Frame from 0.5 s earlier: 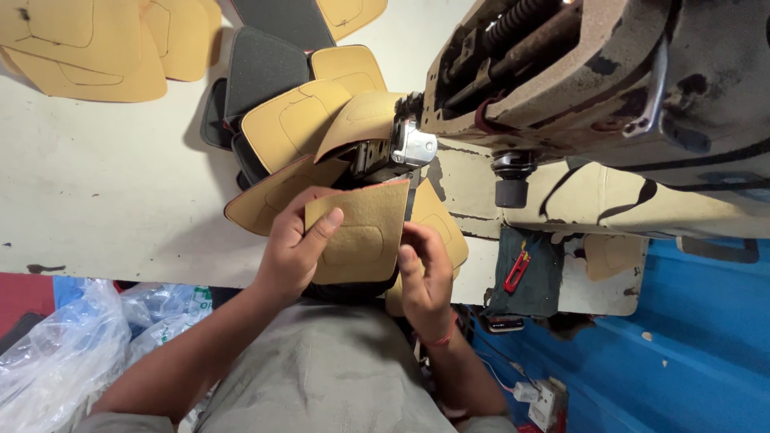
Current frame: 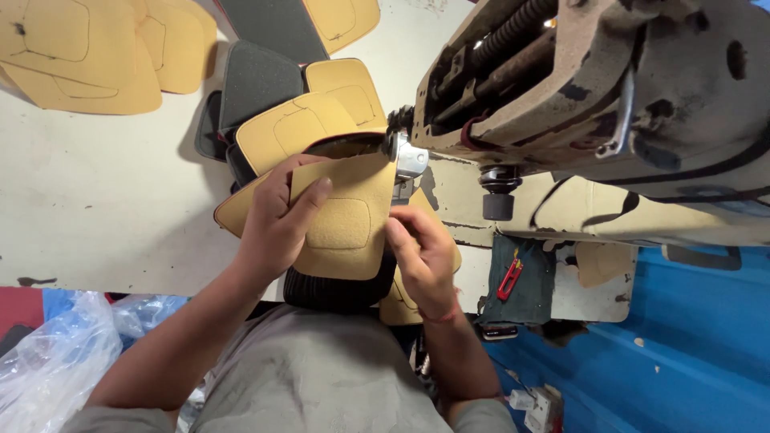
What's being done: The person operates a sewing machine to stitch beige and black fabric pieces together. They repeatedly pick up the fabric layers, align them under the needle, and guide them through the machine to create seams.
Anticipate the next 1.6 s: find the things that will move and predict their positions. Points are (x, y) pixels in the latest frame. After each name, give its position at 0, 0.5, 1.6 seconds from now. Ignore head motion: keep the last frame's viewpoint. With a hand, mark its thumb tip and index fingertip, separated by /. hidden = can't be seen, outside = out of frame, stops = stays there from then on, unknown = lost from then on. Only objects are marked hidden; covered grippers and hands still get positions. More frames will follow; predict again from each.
beige fabric piece with black backing: (343, 216) (347, 205) (344, 194)
left hand: (326, 184)/(330, 173) (328, 172)/(336, 161) (326, 226)/(337, 206)
right hand: (399, 222)/(393, 223) (614, 240)/(655, 239) (385, 250)/(369, 253)

